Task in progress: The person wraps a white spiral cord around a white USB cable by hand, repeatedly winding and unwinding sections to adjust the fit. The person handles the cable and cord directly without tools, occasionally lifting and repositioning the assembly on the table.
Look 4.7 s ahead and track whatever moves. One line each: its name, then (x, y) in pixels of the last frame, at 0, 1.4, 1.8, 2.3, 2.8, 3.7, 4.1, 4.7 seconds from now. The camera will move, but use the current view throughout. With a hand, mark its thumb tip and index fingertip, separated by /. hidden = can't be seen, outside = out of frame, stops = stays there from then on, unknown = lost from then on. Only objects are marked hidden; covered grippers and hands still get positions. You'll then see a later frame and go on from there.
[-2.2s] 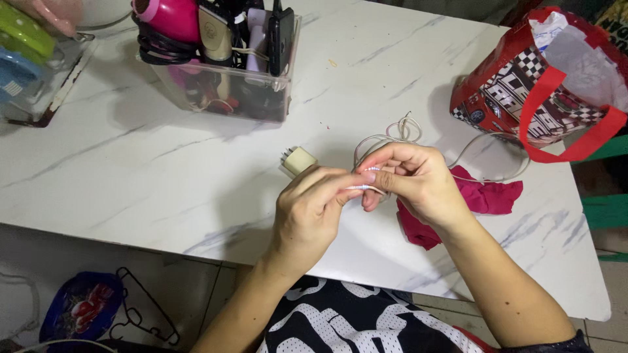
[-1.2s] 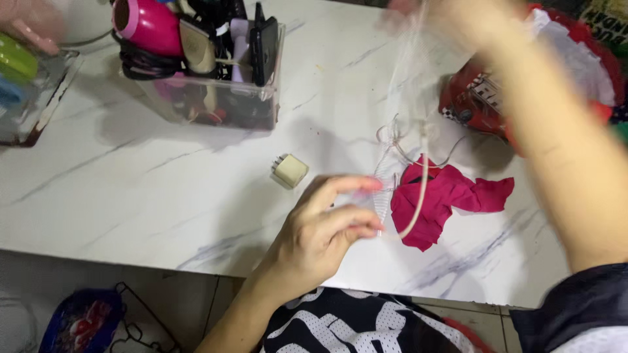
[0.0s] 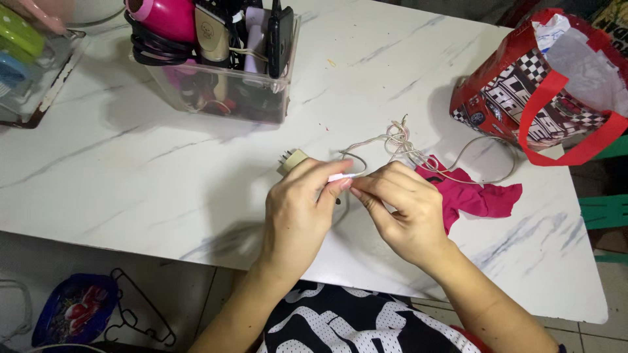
white USB cable: (397, 149) (380, 191) (381, 188) (382, 186) (381, 192) (384, 190) (387, 169) (380, 170)
white spiral cord: (351, 177) (360, 184) (365, 182) (368, 179) (365, 181) (372, 182) (376, 168) (369, 188)
left hand: (346, 180)/(346, 163) (348, 183)/(328, 171) (350, 183)/(326, 176) (356, 192)/(364, 182) (363, 198)/(363, 189) (359, 185)/(351, 176) (360, 172)/(352, 160) (371, 176)/(375, 160)
right hand: (357, 192)/(357, 183) (370, 187)/(366, 179) (371, 180)/(372, 171) (370, 175)/(371, 168) (363, 169)/(364, 166) (374, 188)/(360, 165) (399, 181)/(394, 159) (387, 180)/(378, 172)

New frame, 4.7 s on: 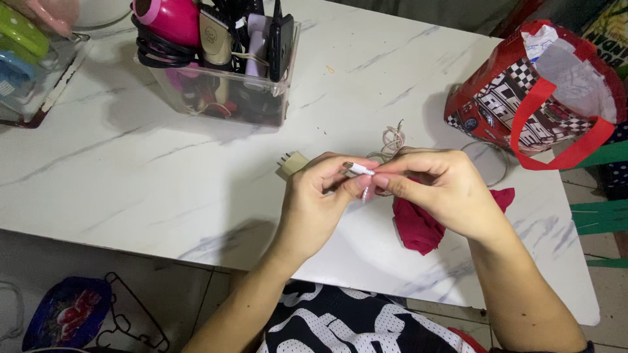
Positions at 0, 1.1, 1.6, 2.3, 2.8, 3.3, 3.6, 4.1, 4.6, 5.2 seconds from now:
white USB cable: (378, 174) (385, 164) (377, 199) (383, 209) (388, 186) (386, 184) (391, 185) (391, 188) (397, 191) (390, 174)
white spiral cord: (367, 190) (375, 166) (352, 175) (377, 207) (381, 196) (378, 185) (377, 184) (377, 185) (382, 188) (381, 179)
left hand: (369, 179)/(373, 163) (347, 183)/(362, 163) (368, 183)/(361, 180) (396, 173)/(389, 197) (375, 203)/(385, 182) (366, 184)/(362, 178) (368, 181)/(364, 175) (365, 182)/(362, 176) (370, 184)/(367, 178) (387, 192)/(379, 167)
right hand: (384, 183)/(376, 175) (388, 173)/(388, 160) (383, 207)/(383, 194) (387, 219)/(389, 206) (396, 198)/(392, 191) (392, 195)/(392, 184) (384, 195)/(384, 179) (385, 196)/(385, 176) (395, 197)/(396, 184) (397, 183)/(397, 171)

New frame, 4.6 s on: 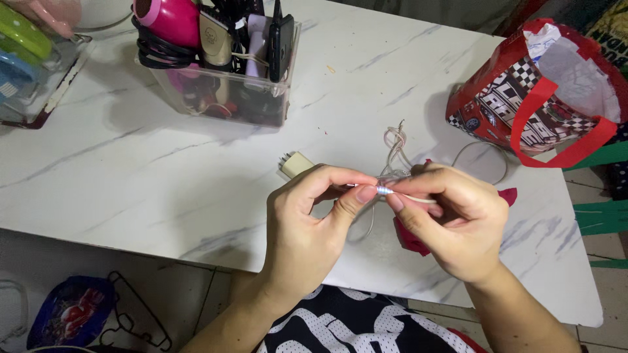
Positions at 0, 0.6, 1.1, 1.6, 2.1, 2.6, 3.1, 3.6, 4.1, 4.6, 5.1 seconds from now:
white USB cable: (398, 194) (392, 177) (386, 171) (388, 177) (386, 210) (378, 214) (387, 226) (393, 184) (391, 183) (395, 191) (400, 193)
white spiral cord: (384, 191) (382, 182) (375, 173) (377, 174) (363, 178) (370, 200) (377, 212) (371, 209) (378, 186) (383, 205) (383, 192)
left hand: (371, 188)/(368, 181) (388, 195)/(380, 170) (368, 190)/(361, 188) (366, 181)/(362, 173) (397, 184)/(376, 199) (392, 178)/(367, 198) (385, 187)/(361, 207) (366, 195)/(373, 194) (376, 208)/(371, 203) (366, 207)/(354, 207) (369, 197)/(365, 183)
right hand: (397, 200)/(398, 187) (398, 186)/(399, 174) (390, 177)/(393, 165) (386, 181)/(388, 170) (386, 217)/(384, 206) (376, 222)/(376, 210) (389, 232)/(389, 221) (396, 193)/(397, 184) (387, 191)/(393, 179) (392, 194)/(398, 183) (383, 204)/(388, 184)

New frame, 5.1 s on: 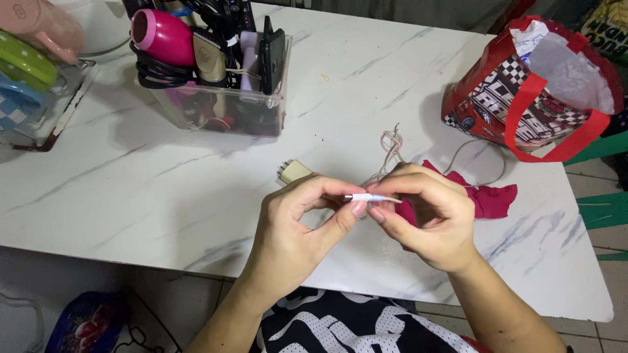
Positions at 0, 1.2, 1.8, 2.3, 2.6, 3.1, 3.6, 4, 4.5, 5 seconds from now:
white USB cable: (391, 199) (381, 200) (374, 166) (372, 172) (363, 188) (368, 199) (377, 205) (381, 204) (371, 204) (386, 172)
white spiral cord: (375, 199) (362, 201) (352, 179) (352, 183) (355, 188) (358, 198) (360, 200) (371, 182) (363, 200) (371, 170)
left hand: (361, 205)/(357, 191) (352, 204)/(352, 199) (337, 175)/(348, 169) (342, 182)/(341, 171) (344, 194)/(343, 183) (347, 203)/(347, 194) (352, 211)/(347, 201) (353, 214)/(345, 205) (350, 202)/(341, 190) (297, 224)/(291, 213)
right hand: (377, 210)/(380, 191) (377, 209)/(378, 193) (354, 199)/(356, 171) (365, 199)/(366, 186) (375, 188)/(370, 179) (373, 195)/(370, 189) (367, 189)/(369, 185) (366, 187)/(366, 182) (355, 197)/(349, 196) (478, 77)/(468, 77)

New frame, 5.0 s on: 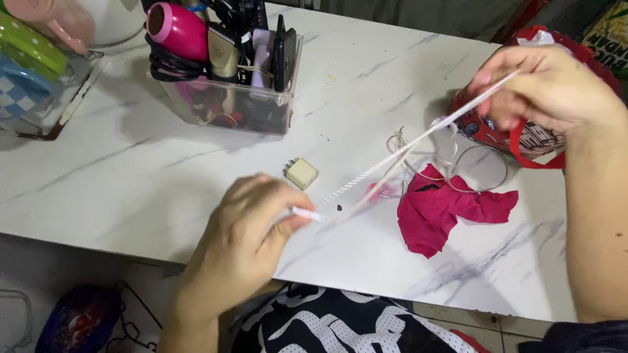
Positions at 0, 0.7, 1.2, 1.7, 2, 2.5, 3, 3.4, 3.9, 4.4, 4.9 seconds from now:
white USB cable: (392, 172) (374, 167) (400, 156) (401, 171) (372, 160) (385, 155) (388, 175) (361, 162) (369, 164) (365, 169) (363, 181)
white spiral cord: (378, 169) (330, 154) (312, 150) (327, 161) (319, 159) (312, 164) (287, 172) (316, 180) (355, 178) (361, 188) (377, 198)
left hand: (307, 217)/(302, 206) (283, 135)/(280, 134) (272, 143)/(267, 141) (300, 153)/(295, 151) (294, 149)/(289, 147) (279, 143)/(270, 144) (288, 153)/(283, 154) (304, 155)/(302, 153) (347, 176)/(344, 167) (355, 195)/(353, 184) (360, 206)/(355, 202)
right hand: (481, 84)/(471, 84) (405, 198)/(401, 185) unknown

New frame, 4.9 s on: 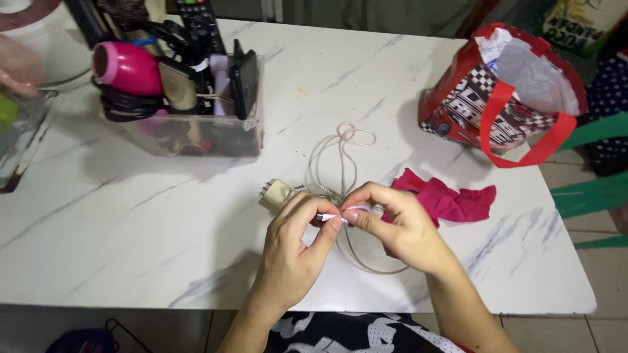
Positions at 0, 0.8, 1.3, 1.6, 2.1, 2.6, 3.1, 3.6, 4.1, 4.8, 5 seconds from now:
white USB cable: (341, 191) (349, 191) (350, 178) (349, 179) (350, 179) (344, 177) (341, 176) (344, 184) (356, 183) (352, 181) (355, 160)
white spiral cord: (357, 208) (352, 233) (347, 191) (349, 192) (372, 184) (343, 193) (341, 200) (352, 186) (299, 106) (286, 147) (301, 142)
left hand: (339, 219)/(334, 215) (349, 214)/(348, 206) (338, 193)/(336, 187) (340, 197)/(338, 195) (351, 203)/(347, 198) (332, 196)/(330, 187) (332, 204)/(332, 198) (327, 203)/(316, 199) (258, 130)/(246, 129) (200, 140)/(189, 142) (203, 145)/(195, 146)
right hand: (349, 216)/(346, 210) (351, 242)/(345, 242) (359, 218)/(356, 201) (350, 205)/(345, 194) (360, 201)/(362, 189) (349, 209)/(353, 199) (347, 203)/(349, 197) (374, 176)/(368, 162) (429, 120)/(420, 142) (391, 178)/(383, 177) (454, 142)/(449, 144)

